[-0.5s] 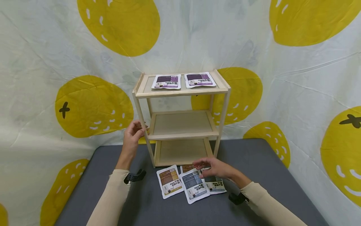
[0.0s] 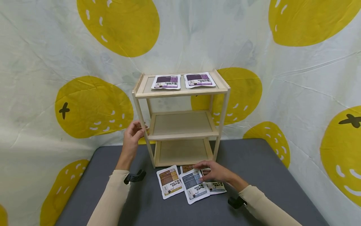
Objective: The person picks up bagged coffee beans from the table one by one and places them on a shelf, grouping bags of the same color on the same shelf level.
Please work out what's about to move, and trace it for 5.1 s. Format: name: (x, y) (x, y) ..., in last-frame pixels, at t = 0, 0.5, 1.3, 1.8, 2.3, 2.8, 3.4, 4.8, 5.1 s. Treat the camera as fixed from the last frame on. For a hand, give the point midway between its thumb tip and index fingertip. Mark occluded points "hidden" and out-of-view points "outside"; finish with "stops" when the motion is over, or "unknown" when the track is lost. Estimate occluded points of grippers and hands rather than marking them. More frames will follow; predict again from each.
blue and white coffee bag: (194, 186) (194, 186) (195, 186) (194, 185) (193, 183) (194, 183) (195, 176) (194, 161) (194, 153)
right hand: (200, 174) (198, 178) (197, 180) (197, 180) (197, 178) (196, 176) (198, 170) (198, 154) (199, 144)

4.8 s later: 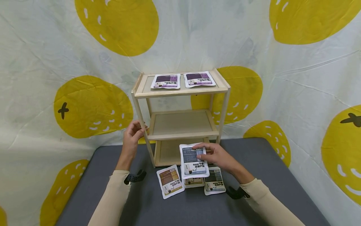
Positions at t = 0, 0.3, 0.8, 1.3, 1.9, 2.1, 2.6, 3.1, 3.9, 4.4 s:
blue and white coffee bag: (194, 161) (194, 153) (194, 140) (191, 131) (192, 125) (192, 124) (193, 120) stops
right hand: (198, 154) (199, 144) (201, 132) (198, 123) (197, 117) (197, 115) (197, 114) (199, 113) (198, 112) (195, 117)

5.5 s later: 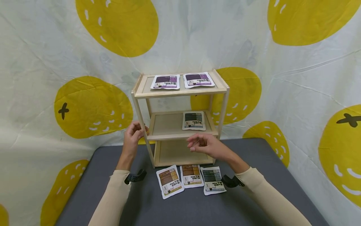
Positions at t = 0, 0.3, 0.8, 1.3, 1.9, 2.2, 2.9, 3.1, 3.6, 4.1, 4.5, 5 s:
right hand: (193, 147) (195, 153) (200, 159) (205, 168) (214, 175) (215, 176) (215, 176) (214, 175) (214, 176) (215, 174) (215, 173) (213, 171)

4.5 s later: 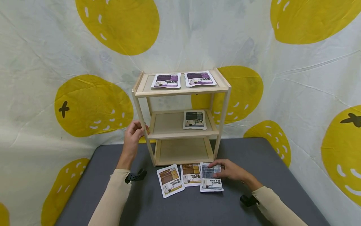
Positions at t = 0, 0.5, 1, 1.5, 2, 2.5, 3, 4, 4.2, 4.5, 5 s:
blue and white coffee bag: (211, 177) (210, 175) (205, 171) (200, 165) (192, 156) (187, 144) (183, 134) (176, 126) (175, 124) (173, 121) (171, 120)
right hand: (215, 172) (214, 170) (209, 166) (204, 159) (198, 150) (194, 140) (191, 130) (184, 121) (183, 118) (181, 116) (180, 115)

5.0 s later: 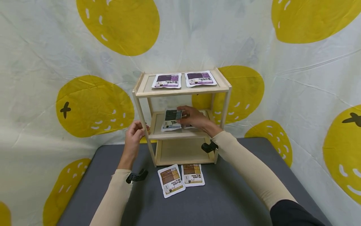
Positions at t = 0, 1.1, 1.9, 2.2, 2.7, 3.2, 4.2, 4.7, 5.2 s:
right hand: (180, 115) (184, 122) (181, 141) (181, 149) (183, 156) (183, 163) (179, 169) (177, 173) (175, 179)

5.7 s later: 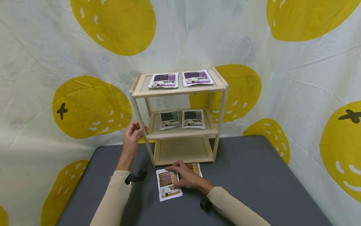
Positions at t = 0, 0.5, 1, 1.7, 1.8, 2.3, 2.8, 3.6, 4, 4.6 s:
orange and white coffee bag: (169, 184) (169, 184) (168, 185) (169, 178) (169, 176) (174, 169) (179, 163) (186, 154) (190, 150) (195, 147)
right hand: (172, 179) (172, 182) (173, 181) (175, 173) (175, 172) (180, 165) (185, 159) (193, 152) (197, 147) (200, 145)

